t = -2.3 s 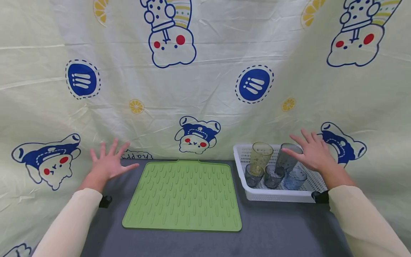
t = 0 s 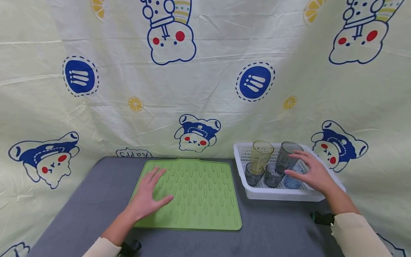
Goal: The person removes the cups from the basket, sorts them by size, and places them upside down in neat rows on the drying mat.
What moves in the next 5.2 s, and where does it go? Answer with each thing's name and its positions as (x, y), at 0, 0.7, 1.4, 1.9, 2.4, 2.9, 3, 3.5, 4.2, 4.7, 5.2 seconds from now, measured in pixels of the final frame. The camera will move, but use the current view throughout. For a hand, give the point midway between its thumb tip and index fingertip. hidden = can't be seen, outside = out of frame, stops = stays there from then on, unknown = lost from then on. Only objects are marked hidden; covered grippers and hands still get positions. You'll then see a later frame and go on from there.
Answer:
small blue transparent cup: (293, 179) (293, 179) (293, 179) (293, 179) (295, 177) (296, 176) (296, 175) (295, 174) (280, 174) (264, 176) (245, 178)
left hand: (177, 181) (192, 187) (200, 190) (204, 191) (208, 190) (209, 188) (209, 188) (208, 186) (213, 185) (215, 183) (220, 183)
right hand: (293, 164) (300, 167) (301, 170) (300, 172) (301, 173) (302, 172) (301, 172) (301, 170) (284, 171) (268, 174) (253, 178)

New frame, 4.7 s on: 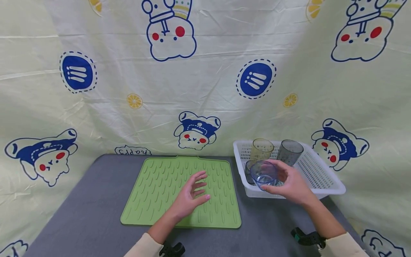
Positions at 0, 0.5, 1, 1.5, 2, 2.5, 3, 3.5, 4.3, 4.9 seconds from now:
small blue transparent cup: (265, 175) (246, 176) (236, 181) (228, 183) (226, 185) (225, 185) (219, 186) (211, 188) (198, 181) (186, 178)
left hand: (215, 181) (220, 181) (223, 182) (223, 181) (223, 181) (224, 183) (218, 183) (210, 185) (183, 193) (157, 199)
right hand: (268, 173) (253, 176) (242, 180) (234, 182) (230, 184) (227, 184) (228, 181) (223, 185) (211, 178) (199, 175)

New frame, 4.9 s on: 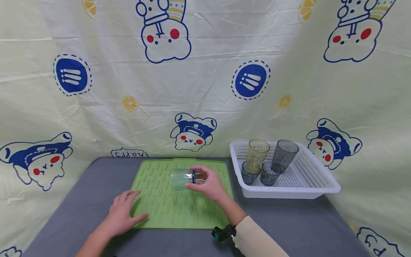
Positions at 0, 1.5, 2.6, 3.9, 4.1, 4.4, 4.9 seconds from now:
small blue transparent cup: (183, 179) (168, 167) (155, 172) (152, 173) stops
left hand: (153, 201) (145, 206) stops
right hand: (195, 176) (176, 164) (164, 165) (160, 168) stops

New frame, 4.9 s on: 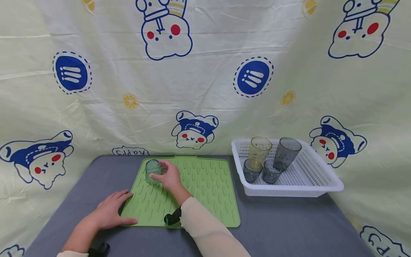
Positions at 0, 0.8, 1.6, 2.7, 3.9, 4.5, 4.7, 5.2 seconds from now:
right hand: (162, 166) (171, 166) (196, 177) (238, 186) (278, 163) stops

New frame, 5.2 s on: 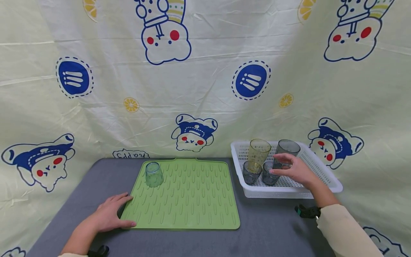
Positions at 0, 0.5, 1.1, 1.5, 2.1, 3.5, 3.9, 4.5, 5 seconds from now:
small gray transparent cup: (270, 173) (270, 173) (270, 173) (271, 173) (271, 173) (273, 169) (272, 168) (263, 169) (248, 172)
left hand: (143, 208) (144, 207) (143, 208) (145, 206) (165, 196) (192, 186) (197, 182) (208, 180) (211, 180)
right hand: (278, 163) (278, 165) (277, 167) (277, 168) (277, 169) (279, 165) (277, 163) (267, 165) (253, 170)

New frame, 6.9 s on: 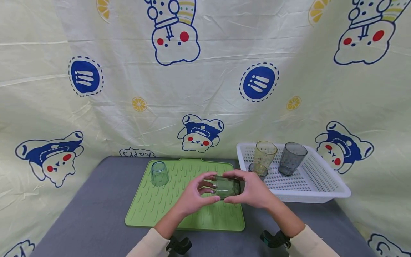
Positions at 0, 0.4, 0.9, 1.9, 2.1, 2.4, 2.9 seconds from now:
small gray transparent cup: (227, 188) (223, 187) (218, 190) (210, 180) (207, 177) (206, 174) (204, 169)
left hand: (226, 184) (222, 185) (217, 186) (196, 186) (187, 190) (173, 194) (159, 200)
right hand: (230, 186) (231, 182) (229, 186) (220, 178) (218, 175) (216, 172) (215, 165)

